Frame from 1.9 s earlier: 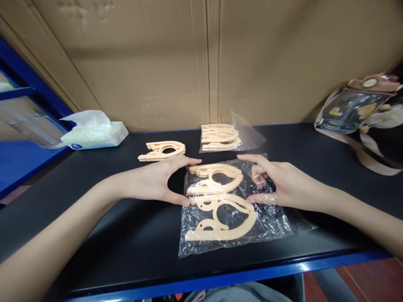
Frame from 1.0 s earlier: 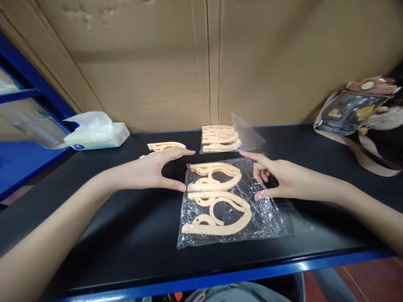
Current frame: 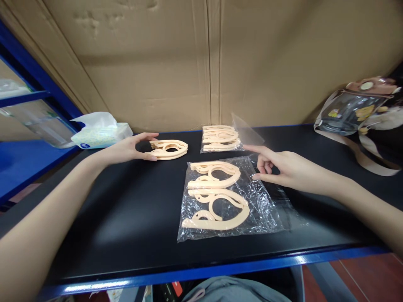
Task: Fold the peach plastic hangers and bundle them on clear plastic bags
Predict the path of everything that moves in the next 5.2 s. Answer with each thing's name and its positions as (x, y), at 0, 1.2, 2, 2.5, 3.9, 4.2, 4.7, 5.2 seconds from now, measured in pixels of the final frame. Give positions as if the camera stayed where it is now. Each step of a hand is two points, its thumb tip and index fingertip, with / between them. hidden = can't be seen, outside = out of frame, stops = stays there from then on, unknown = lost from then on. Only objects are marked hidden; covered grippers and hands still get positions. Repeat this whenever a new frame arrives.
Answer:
peach folding hanger: (169, 148) (261, 158) (276, 185) hidden (248, 201) (246, 203) (228, 207) (220, 208)
left hand: (160, 156)/(159, 135) (218, 202)/(216, 137) (192, 230)/(210, 165) unknown
right hand: (255, 177)/(243, 148) (263, 180)/(252, 137) (290, 200)/(258, 159) unknown

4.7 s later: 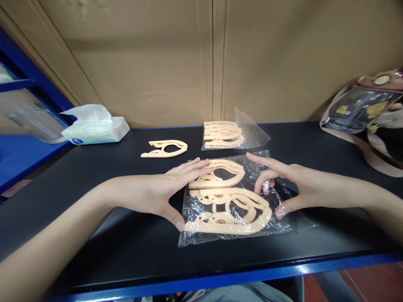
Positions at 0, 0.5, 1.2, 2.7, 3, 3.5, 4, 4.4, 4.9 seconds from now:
peach folding hanger: (234, 211) (225, 212) stops
peach folding hanger: (165, 148) (165, 148) (165, 148) (165, 148) (165, 148) (166, 149) (167, 147) (189, 139) (245, 179)
right hand: (272, 215)/(243, 155) (259, 208)/(235, 162) (259, 211)/(234, 164) (260, 182)/(246, 148) (253, 189)/(242, 144) (250, 185)/(238, 148) (258, 169)/(247, 146) (271, 155)/(258, 142) (250, 206)/(241, 160)

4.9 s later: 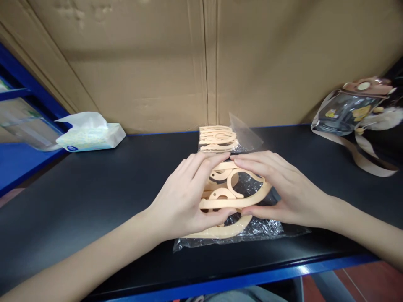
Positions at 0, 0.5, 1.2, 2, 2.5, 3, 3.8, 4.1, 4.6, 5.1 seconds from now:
peach folding hanger: (234, 185) (289, 163) (255, 184) (222, 190) (216, 191) (215, 189) hidden hidden hidden hidden
clear plastic bag of peach hangers: (230, 210) (230, 210) (227, 204) (228, 204) (228, 204) (229, 203) (235, 202) (234, 201) (225, 186) (230, 196)
left hand: (233, 206)/(232, 158) (196, 218)/(211, 169) (192, 223)/(210, 170) unknown
right hand: (242, 210)/(232, 165) (294, 176)/(274, 134) (266, 205)/(244, 156) (250, 199)/(236, 162) (247, 191)/(235, 163) (248, 187)/(235, 162) (257, 164)/(248, 142) (256, 163)/(245, 141) (249, 184)/(240, 145) (246, 175)/(229, 164)

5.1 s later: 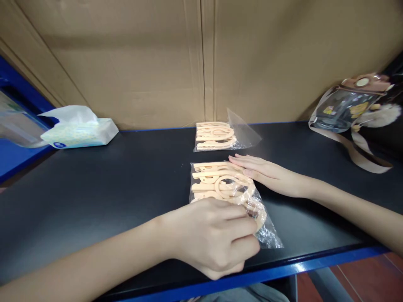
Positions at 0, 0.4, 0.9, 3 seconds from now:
clear plastic bag of peach hangers: (228, 195) (227, 197) (228, 200) (219, 133)
left hand: (251, 248)/(242, 247) (262, 257)/(261, 247) (274, 284)/(263, 270) (217, 123)/(214, 122)
right hand: (243, 173)/(226, 162) (245, 174)/(247, 166) (231, 178)/(231, 169) (222, 119)/(222, 117)

